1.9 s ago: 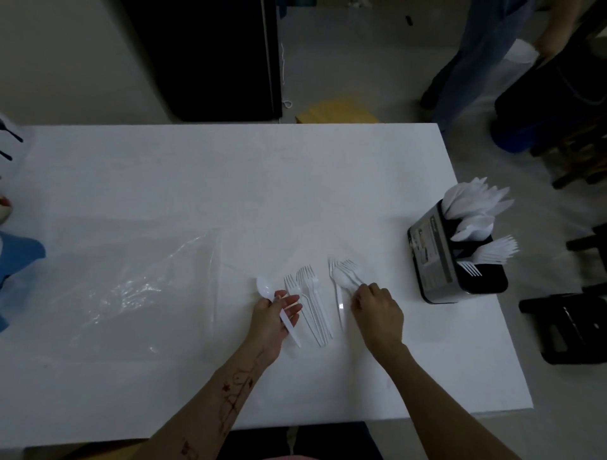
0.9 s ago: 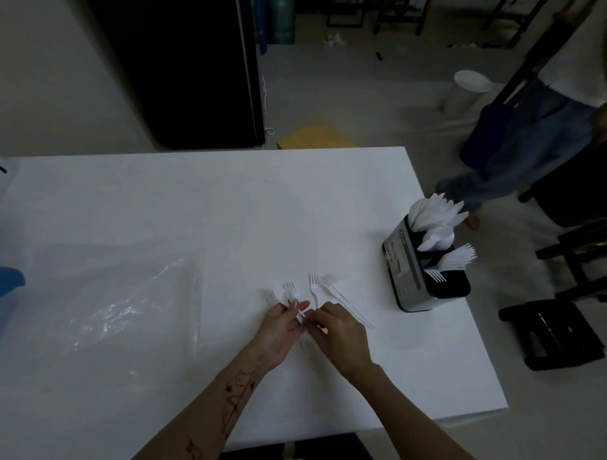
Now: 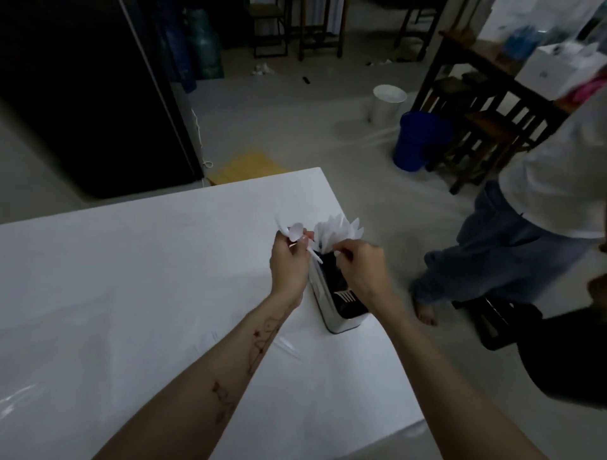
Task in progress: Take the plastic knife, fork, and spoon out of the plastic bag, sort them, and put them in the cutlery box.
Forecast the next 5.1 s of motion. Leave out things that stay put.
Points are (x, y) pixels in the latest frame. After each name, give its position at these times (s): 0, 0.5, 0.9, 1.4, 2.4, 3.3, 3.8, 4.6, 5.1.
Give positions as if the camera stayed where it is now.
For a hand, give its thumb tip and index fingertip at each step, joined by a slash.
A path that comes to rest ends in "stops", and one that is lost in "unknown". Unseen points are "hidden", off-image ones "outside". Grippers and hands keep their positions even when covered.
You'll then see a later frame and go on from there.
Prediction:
white plastic fork: hidden hidden hidden hidden (212, 367) (218, 367) (181, 389) (176, 400) hidden
white plastic fork: hidden hidden hidden hidden hidden hidden (210, 370) (210, 363) (171, 400)
left hand: (304, 235)/(305, 231) (313, 241)/(314, 236) (327, 272)/(325, 251) (207, 348)/(211, 333) (167, 379)/(173, 381) (177, 386)/(174, 387) (176, 378)/(190, 374) (174, 387)/(189, 386) (173, 389)/(180, 384)
right hand: (346, 252)/(333, 250) (346, 246)/(337, 240) (348, 251)/(338, 241) (253, 325)/(244, 319) (210, 380)/(223, 381) (227, 383)/(231, 380) (185, 405)/(196, 401) (225, 367)/(233, 367) (222, 376)/(233, 368)

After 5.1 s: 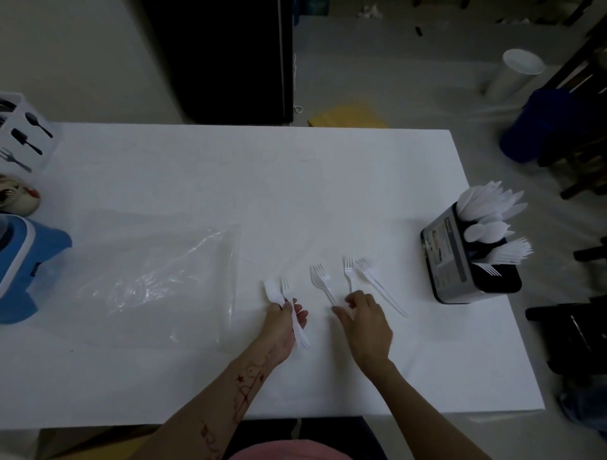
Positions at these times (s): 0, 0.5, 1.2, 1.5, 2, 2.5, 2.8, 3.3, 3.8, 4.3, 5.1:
white plastic fork: (331, 297) (299, 304) hidden hidden hidden hidden hidden hidden hidden hidden hidden
white plastic fork: (333, 295) (333, 295) (322, 298) (327, 296) (308, 315) hidden hidden hidden hidden hidden hidden
white plastic fork: (351, 287) (351, 287) (351, 287) (351, 287) (351, 287) (334, 291) (323, 311) hidden hidden hidden hidden
white plastic fork: (380, 287) (380, 287) (380, 287) (380, 287) (380, 287) (380, 287) (380, 287) (381, 291) (359, 314) hidden hidden
bunch of white plastic forks: hidden hidden hidden hidden (300, 312) (300, 311) (309, 309) (318, 314) (339, 308) (332, 308) (403, 258)
left hand: (291, 304)/(300, 302) (301, 300)/(307, 295) (298, 306)/(305, 302) (296, 306)/(306, 303) (303, 307)/(315, 305) (305, 306)/(313, 303) (316, 299)/(324, 303) (325, 306)/(328, 307) (346, 297)/(348, 294) (340, 296)/(340, 296) (411, 258)/(404, 245)
right hand: (335, 307)/(345, 303) (321, 317)/(329, 322) (341, 311)/(348, 307) (342, 312)/(343, 308) (331, 316)/(330, 316) (344, 306)/(347, 305) (334, 322)/(334, 321) (393, 304)/(396, 304) (361, 323)/(362, 323) (386, 308)/(392, 311) (444, 264)/(450, 256)

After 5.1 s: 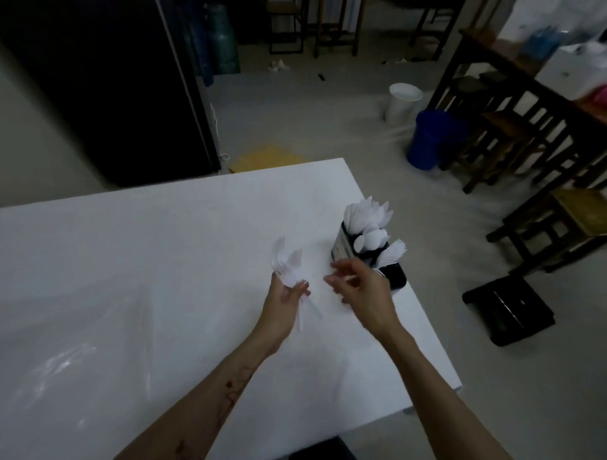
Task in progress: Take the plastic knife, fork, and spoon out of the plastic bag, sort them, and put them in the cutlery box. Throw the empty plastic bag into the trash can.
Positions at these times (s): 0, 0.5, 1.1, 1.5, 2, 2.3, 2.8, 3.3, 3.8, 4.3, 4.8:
black and silver cutlery box: (365, 256) (365, 256) (365, 256) (365, 256) (365, 256) (365, 256) (365, 256) (361, 265) (254, 203) (241, 203) (245, 203)
clear plastic bag: (66, 365) (66, 365) (66, 365) (66, 365) (66, 365) (66, 365) (66, 365) (66, 365) (66, 365) (66, 365) (54, 382)
bunch of white plastic forks: (295, 283) (368, 224) (381, 245) (380, 239) (383, 255) (383, 254) (378, 258) (369, 259) (263, 184) (249, 180) (255, 179)
left hand: (303, 280)/(298, 269) (373, 217)/(361, 204) (388, 246)/(384, 231) (383, 232)/(368, 210) (372, 277)/(366, 260) unknown
right hand: (327, 279)/(332, 271) (405, 250)/(391, 236) (405, 246)/(393, 238) (408, 248)/(395, 236) (391, 236)/(388, 215) (385, 239)/(372, 234) (379, 256)/(396, 231) (351, 292)/(384, 261) (280, 210)/(273, 170) (270, 208)/(273, 169) (133, 366)/(154, 349)

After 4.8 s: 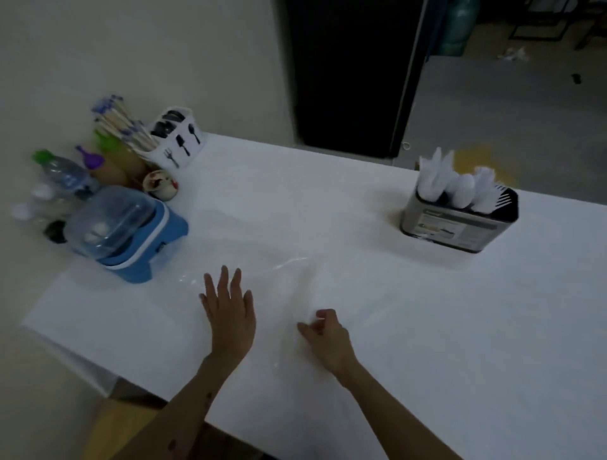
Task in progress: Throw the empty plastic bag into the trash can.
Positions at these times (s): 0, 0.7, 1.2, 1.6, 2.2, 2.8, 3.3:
clear plastic bag: (242, 296) (314, 329) (238, 314) (275, 327) outside outside outside
left hand: (247, 296)/(238, 276) (321, 346)/(321, 322) (248, 289)/(247, 286) (288, 327)/(273, 299) outside outside (533, 424)/(518, 410)
right hand: (299, 324)/(315, 317) (418, 345)/(419, 341) (263, 332)/(287, 305) (330, 333)/(360, 321) outside outside (561, 459)/outside

